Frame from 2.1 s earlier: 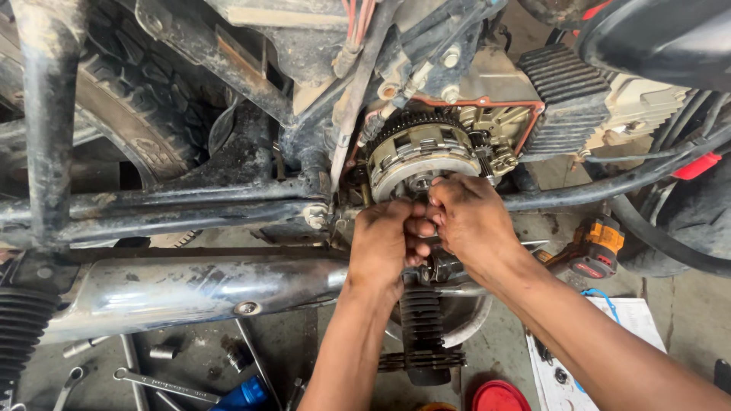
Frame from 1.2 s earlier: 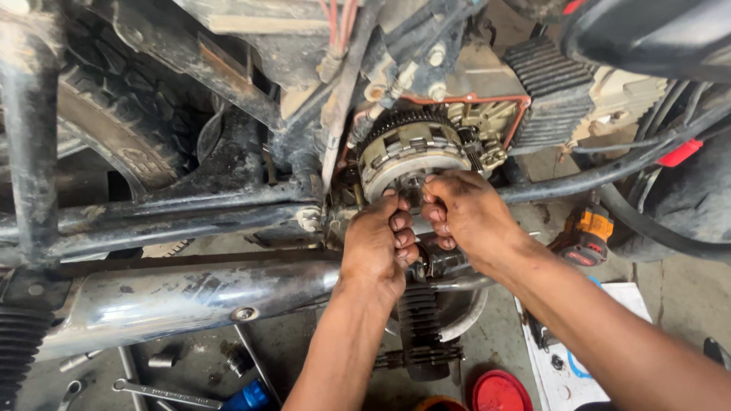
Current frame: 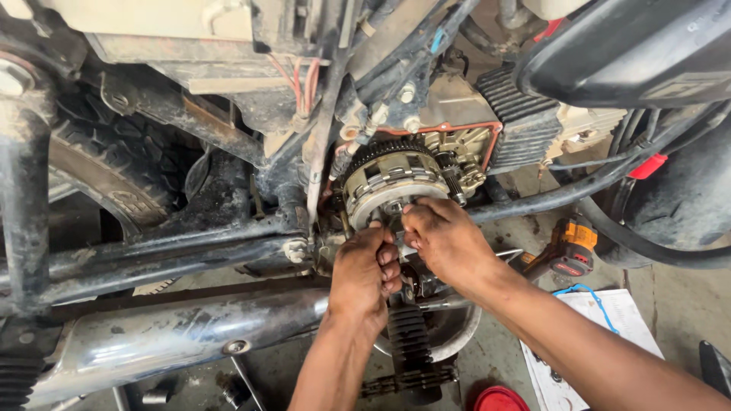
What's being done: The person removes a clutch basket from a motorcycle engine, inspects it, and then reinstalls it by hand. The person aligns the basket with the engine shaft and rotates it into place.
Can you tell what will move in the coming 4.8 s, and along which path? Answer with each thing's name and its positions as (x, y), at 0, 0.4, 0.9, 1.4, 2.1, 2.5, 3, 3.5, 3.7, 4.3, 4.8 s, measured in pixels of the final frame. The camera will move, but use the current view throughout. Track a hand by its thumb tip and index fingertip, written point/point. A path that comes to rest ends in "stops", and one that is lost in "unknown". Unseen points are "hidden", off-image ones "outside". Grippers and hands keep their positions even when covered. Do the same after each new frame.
round silver clutch hub with plate stack: (399, 203) (400, 201) (395, 200) (390, 198) stops
left hand: (380, 229)/(385, 241) (382, 232)/(383, 243) (372, 219)/(387, 240) (372, 223)/(376, 237) (360, 233)/(368, 243) (373, 230)/(382, 242) (354, 226)/(369, 248) (366, 228)/(378, 242) (362, 225)/(379, 245) (364, 227)/(379, 239) (356, 224)/(379, 243)
right hand: (404, 222)/(408, 232) (407, 229)/(407, 225) (413, 205)/(397, 226) (409, 207)/(391, 232) (383, 211)/(383, 233) (389, 207)/(390, 230) (397, 209)/(383, 237) (393, 206)/(386, 234) (394, 204)/(398, 235) (389, 213)/(378, 229) (386, 206)/(386, 232)

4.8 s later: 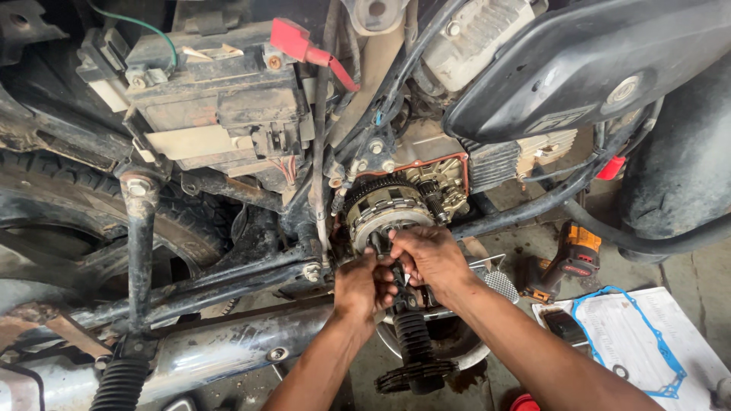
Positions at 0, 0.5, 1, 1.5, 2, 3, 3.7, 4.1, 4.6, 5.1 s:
small steel bolt: hidden (395, 230) (396, 230) (396, 229) (397, 228) (395, 232) (401, 239) (399, 231) (409, 234) (488, 290)
left hand: (370, 250)/(391, 265) (380, 256)/(389, 264) (379, 251)/(395, 262) (387, 251)/(391, 261) (374, 249)/(382, 262) (380, 255)/(389, 263) (383, 252)/(396, 259) (378, 245)/(369, 248) (371, 242)/(362, 242) (365, 265)/(351, 250)
right hand: (391, 232)/(395, 254) (390, 234)/(393, 255) (394, 235)/(400, 255) (395, 230)/(404, 252) (392, 235)/(403, 256) (401, 233)/(394, 259) (404, 230)/(395, 256) (396, 237)/(401, 253) (406, 245)/(421, 252) (631, 408)/(629, 402)

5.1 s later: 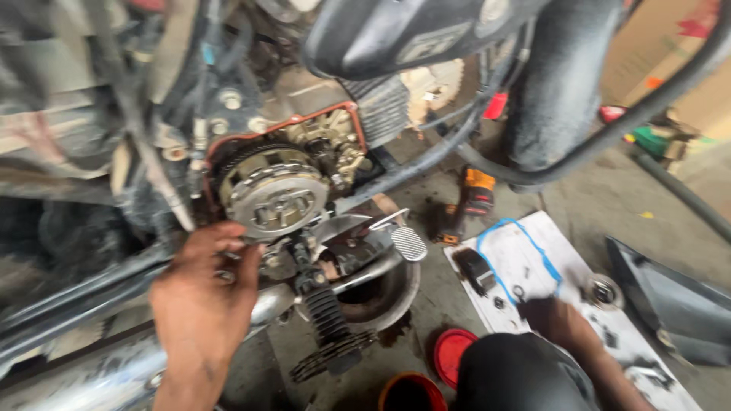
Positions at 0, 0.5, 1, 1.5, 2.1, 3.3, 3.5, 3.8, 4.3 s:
round silver clutch hub with plate stack: (280, 205) (280, 200) (285, 199) (301, 223) (488, 386) outside outside outside (452, 410)
small steel bolt: (391, 246) (479, 290) (566, 332) stops
left hand: (254, 246)/(233, 232) (257, 223)/(223, 184) (257, 205)/(235, 179) (270, 251)/(249, 216) (396, 349)/(424, 304) (418, 364)/(455, 359) (411, 361)/(462, 344) (424, 368)/(481, 344) (376, 379)/(428, 333)
right hand: (522, 321)/(520, 315) (385, 255)/(382, 232) (301, 216)/(299, 215) (317, 235)/(308, 226) (542, 399)/(492, 360) outside/(448, 389) outside/(449, 374) outside/(481, 372) outside/(432, 365)

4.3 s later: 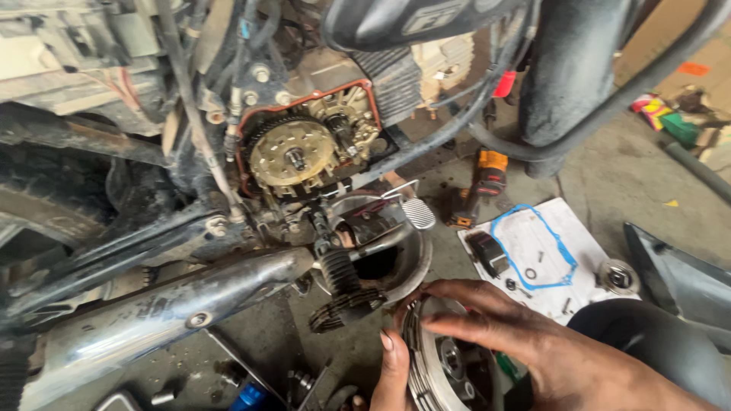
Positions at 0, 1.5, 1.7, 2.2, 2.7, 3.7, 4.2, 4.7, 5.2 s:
round silver clutch hub with plate stack: (450, 357) (463, 348) (451, 350) (448, 366) (430, 361) (361, 323) (345, 277) (319, 216) (299, 181)
left hand: (383, 328)/(432, 294) (399, 364)/(404, 346) (376, 339)/(394, 324) (409, 364)/(421, 344) (376, 329)/(395, 312) (350, 339)/(344, 300) (333, 298)/(296, 256) (321, 253)/(295, 206) (309, 214)/(278, 179)
right hand: (508, 410)/(433, 315) (476, 351)/(458, 300) (468, 353)/(453, 304) (459, 382)/(435, 336) (439, 360)/(423, 316) (394, 343)/(378, 324) (371, 287)/(358, 262) (361, 230)/(343, 213) (340, 198)/(329, 186)

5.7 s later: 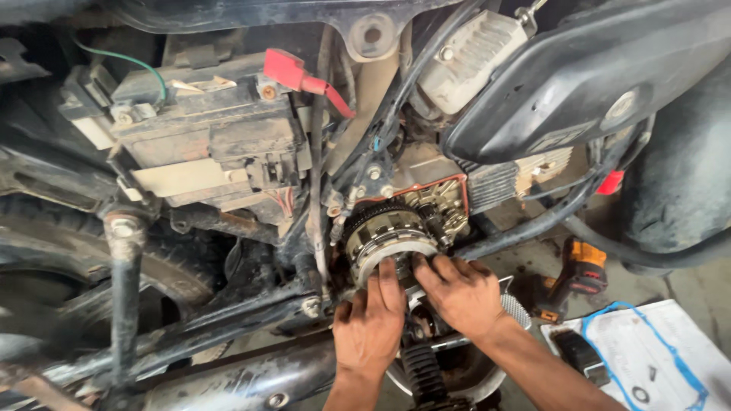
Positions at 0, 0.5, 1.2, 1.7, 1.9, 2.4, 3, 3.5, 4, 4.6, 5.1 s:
round silver clutch hub with plate stack: (395, 258) (394, 253) (389, 256) (388, 254) (389, 253) (390, 253) (391, 245) stops
left hand: (392, 284)/(380, 259) (388, 278)/(382, 259) (386, 284)/(375, 282) (392, 278)/(380, 278) (391, 279)/(381, 281) (391, 285)/(381, 281) (378, 277)/(374, 273) stops
right hand: (429, 281)/(417, 259) (428, 274)/(423, 266) (416, 268)/(418, 268) (420, 270)/(418, 266) (419, 266)/(419, 265) (420, 267)/(422, 265) (423, 267)/(422, 261) (423, 265)/(421, 261) (416, 268)/(419, 265) stops

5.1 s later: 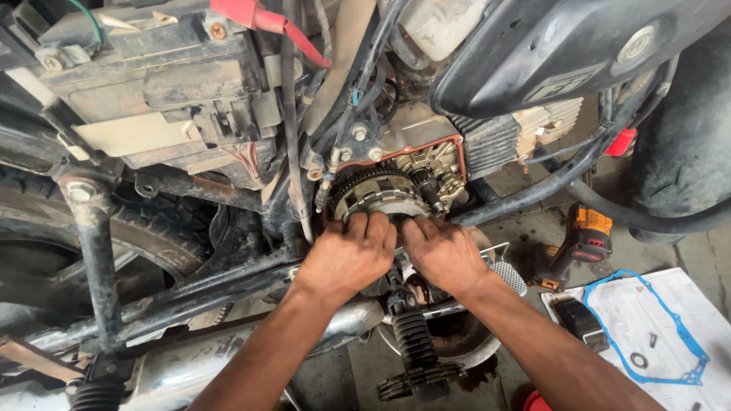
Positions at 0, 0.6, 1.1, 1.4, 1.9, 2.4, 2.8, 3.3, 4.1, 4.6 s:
left hand: (374, 242)/(369, 239) (376, 238)/(371, 231) (376, 237)/(373, 233) (372, 231)/(368, 227) (374, 235)/(371, 230) (370, 233)/(370, 225) (372, 233)/(368, 228) (360, 234)/(362, 229) (373, 232)/(372, 227) (383, 227)/(383, 221)
right hand: (410, 236)/(416, 237) (408, 231)/(413, 232) (409, 232)/(411, 229) (412, 231)/(411, 226) (408, 230)/(408, 226) (405, 229)/(405, 224) (408, 227)/(406, 221) (401, 230)/(401, 225) (397, 232)/(406, 226) (390, 238)/(398, 228)

